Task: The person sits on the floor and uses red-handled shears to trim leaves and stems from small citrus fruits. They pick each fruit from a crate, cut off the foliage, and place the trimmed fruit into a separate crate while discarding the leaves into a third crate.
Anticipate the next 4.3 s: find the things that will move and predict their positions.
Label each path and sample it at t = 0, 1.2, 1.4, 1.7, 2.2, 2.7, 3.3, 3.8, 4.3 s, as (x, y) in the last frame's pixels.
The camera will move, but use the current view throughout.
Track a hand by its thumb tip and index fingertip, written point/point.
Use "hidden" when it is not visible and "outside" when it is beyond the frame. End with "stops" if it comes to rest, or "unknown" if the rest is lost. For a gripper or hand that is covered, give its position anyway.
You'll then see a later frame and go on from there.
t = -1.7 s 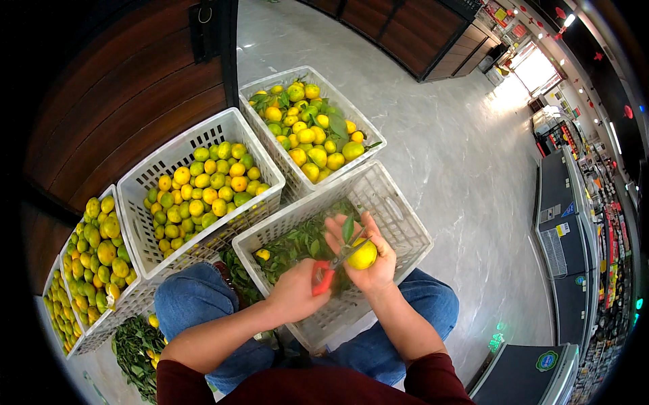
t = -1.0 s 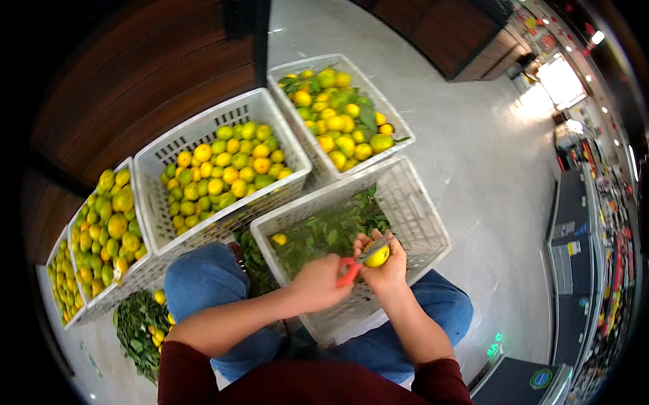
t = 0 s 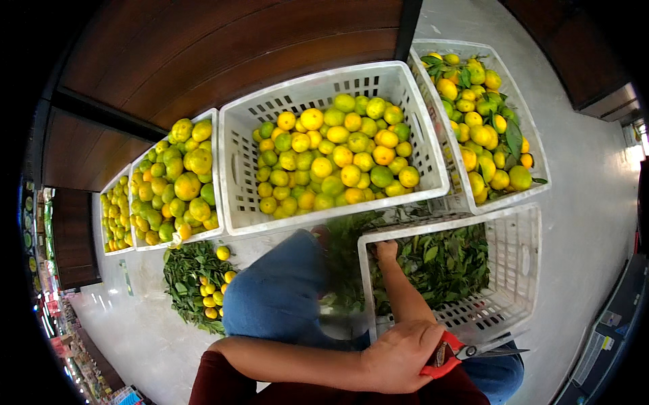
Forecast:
red-handled shears: (459, 353) (458, 293) (454, 298) (456, 300) (456, 296) (482, 325) (388, 194) (390, 169) (404, 193)
white crate of leaves: (451, 275) (451, 275) (451, 275) (451, 275) (451, 275) (451, 275) (455, 274) (498, 280) (532, 274)
small yellow citrus fruit: hidden (513, 307) (509, 307) (496, 307) (496, 308) (456, 264) hidden hidden hidden
left hand: (442, 362)/(444, 335) (436, 318)/(429, 292) (433, 320)/(429, 294) (434, 318)/(430, 294) (428, 309)/(425, 292) (455, 349)/(461, 321) (415, 246)/(425, 222) (421, 219)/(428, 202) (432, 222)/(429, 222)
right hand: (378, 235)/(379, 235) (497, 308)/(516, 275) (487, 308)/(517, 277) (473, 309)/(504, 279) (473, 308)/(504, 278) (443, 261)/(458, 245) (375, 300)/(385, 277) (540, 294)/(546, 276) (542, 311)/(550, 304)

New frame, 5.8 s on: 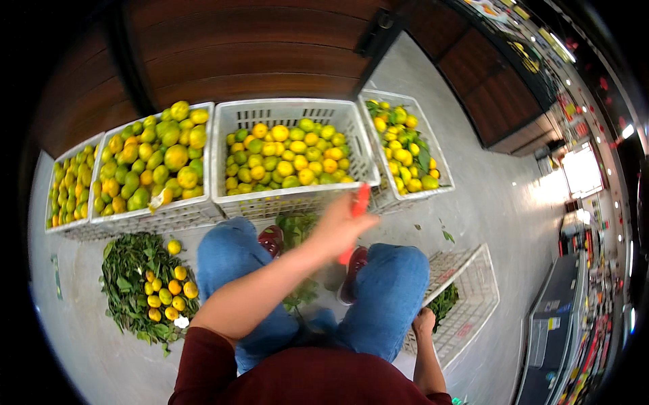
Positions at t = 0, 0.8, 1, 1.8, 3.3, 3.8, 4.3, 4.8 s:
red-handled shears: (362, 197) (326, 162) (338, 171) (331, 137) (383, 151) (376, 176) (364, 208) (442, 209)
white crate of leaves: (454, 302) (470, 299) stops
white crate of leafy citrus: (406, 145) (403, 144) (402, 148) (407, 161) (402, 221) (387, 241) stops
left hand: (373, 218)/(362, 207) (345, 186)/(336, 177) (357, 194)/(347, 183) (349, 159)/(339, 153) (385, 181)/(366, 169) (379, 200)/(363, 190) (381, 209)/(383, 216) (365, 262)/(364, 241)
right hand: (410, 308)/(417, 315) (417, 205)/(416, 198) (412, 205)/(412, 203) (396, 223)/(399, 221) (362, 264)/(368, 264) (314, 270)/(326, 257) (358, 246)/(373, 208) (430, 229)/(427, 209)

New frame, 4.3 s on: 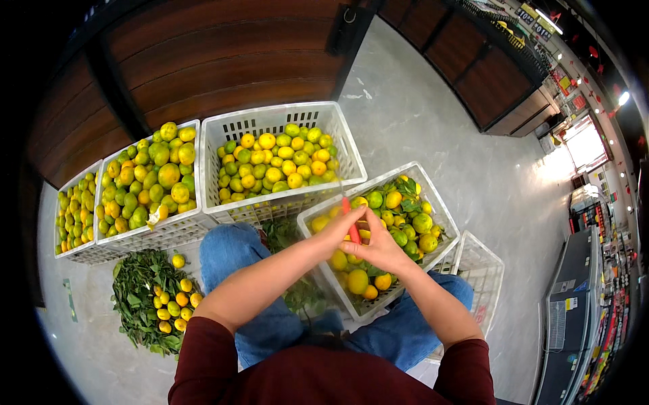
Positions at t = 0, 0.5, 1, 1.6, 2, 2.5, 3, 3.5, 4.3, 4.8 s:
red-handled shears: (348, 208) (431, 200) (449, 201) (435, 197) (432, 197) (428, 202) (418, 205) (404, 209) (401, 212) (407, 212)
yellow citrus fruit: hidden (353, 256) (355, 235) hidden hidden hidden hidden hidden hidden hidden
large yellow-green citrus fruit: (357, 281) (357, 281) (357, 281) (357, 281) (350, 280) (301, 185) (224, 154) stops
large yellow citrus fruit: hidden hidden hidden (340, 236) (340, 236) (340, 236) (342, 237) (344, 238) (302, 150) (305, 129)
left hand: (365, 207)/(370, 213) (358, 261)/(357, 241) (348, 244)/(360, 225) (330, 227)/(331, 206) (346, 287)/(353, 266) (299, 166)/(316, 177) (328, 247)/(334, 237) (336, 244)/(340, 228) (293, 159)/(305, 165) (329, 235)/(334, 213)
right hand: (343, 246)/(358, 206) (418, 222)/(415, 202) (438, 210)/(432, 200) (423, 206)/(418, 199) (418, 207)/(415, 201) (414, 213)/(412, 207) (404, 219)/(403, 208) (395, 219)/(397, 213) (387, 231)/(388, 222) (395, 227)/(397, 218)

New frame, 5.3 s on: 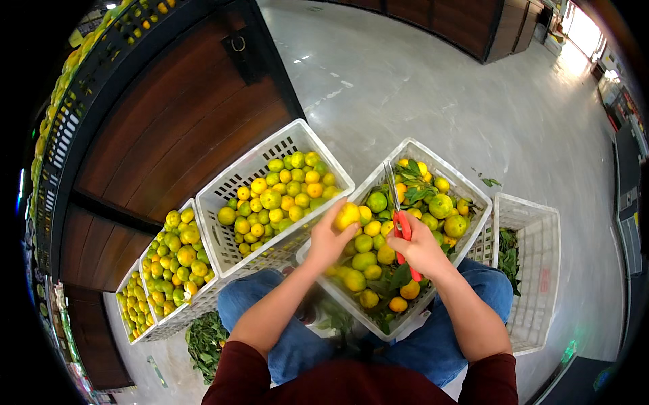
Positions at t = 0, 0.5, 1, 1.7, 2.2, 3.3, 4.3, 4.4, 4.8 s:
red-handled shears: (400, 215) (386, 227) (383, 229) (394, 227) (368, 249) (364, 265) (383, 244) stops
yellow-orange citrus fruit: (347, 216) (332, 225) (245, 205) hidden hidden hidden hidden hidden hidden
yellow citrus fruit: (323, 252) (323, 252) (323, 252) (340, 249) (320, 228) (337, 248) (262, 189) (260, 187) hidden
left hand: (354, 228)/(345, 203) (342, 240)/(329, 210) (247, 212)/(259, 208) (340, 260)/(340, 244) (336, 236)/(321, 217) (348, 259)/(332, 233) (294, 212)/(289, 211) (333, 247)/(324, 239) (336, 271)/(339, 264)
right hand: (391, 239)/(393, 224) (380, 252)/(382, 232) (378, 254)/(383, 243) (388, 252)/(393, 228) (376, 267)/(375, 244) (368, 280)/(372, 269) (370, 267)/(373, 264) stops

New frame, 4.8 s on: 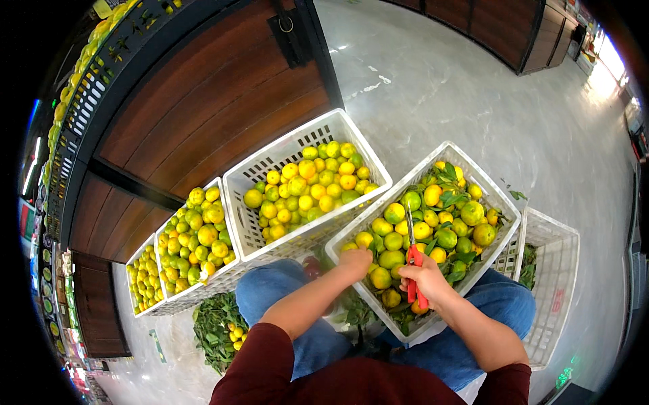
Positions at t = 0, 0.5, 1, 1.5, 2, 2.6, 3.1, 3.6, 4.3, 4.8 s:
red-handled shears: (413, 248) (418, 240) (417, 239) (420, 236) (422, 233) (396, 261) (392, 262) (391, 261) (389, 264) (400, 263)
yellow citrus fruit: (362, 249) (366, 234) (277, 197) hidden hidden hidden hidden hidden hidden hidden
green-yellow citrus fruit: hidden (380, 277) (380, 277) (383, 281) (370, 251) (360, 226) (365, 233) (371, 241) (363, 246) (360, 241)
left hand: (359, 266)/(363, 259) (367, 225)/(371, 225) (272, 200)/(293, 194) (378, 289)/(384, 270) (373, 260)/(366, 239) (354, 213)/(359, 213) (358, 219)/(362, 217) (365, 228)/(369, 224) (353, 223)/(374, 217) (350, 219)/(371, 208)
right hand: (399, 269)/(403, 262) (405, 261)/(405, 253) (403, 261)/(405, 252) (405, 258)/(408, 249) (408, 255)/(411, 249) (391, 283)/(390, 267) (390, 281)/(396, 270) (390, 277)/(393, 267) (391, 281)/(396, 270) (403, 283)/(409, 262)

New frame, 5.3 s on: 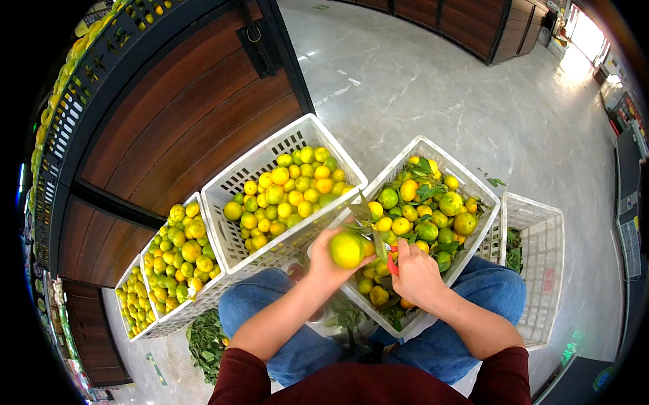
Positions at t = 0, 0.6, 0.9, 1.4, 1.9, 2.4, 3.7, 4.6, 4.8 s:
red-handled shears: (389, 257) (391, 254) (407, 244) (429, 222) (429, 227) (422, 230) (418, 220) (426, 220) (417, 219)
green-yellow citrus fruit: (346, 249) (352, 257) (353, 259) (288, 193) hidden hidden hidden hidden hidden
orange-green citrus fruit: (365, 244) (369, 242) (371, 248) (271, 182) (251, 187) stops
left hand: (339, 230)/(355, 218) (347, 235)/(363, 221) (348, 236)/(363, 230) (314, 209)/(319, 207) (389, 259)/(365, 249) (391, 252)/(375, 264) (265, 211)/(279, 208) (395, 268)/(385, 259) (393, 275)/(383, 263)
right hand: (396, 269)/(403, 244) (403, 268)/(406, 256) (401, 265)/(409, 249) (416, 245)/(422, 226) (418, 253)/(423, 228) (412, 257)/(420, 228) (410, 245)/(421, 216) (419, 243)/(428, 215) (411, 242)/(420, 213)

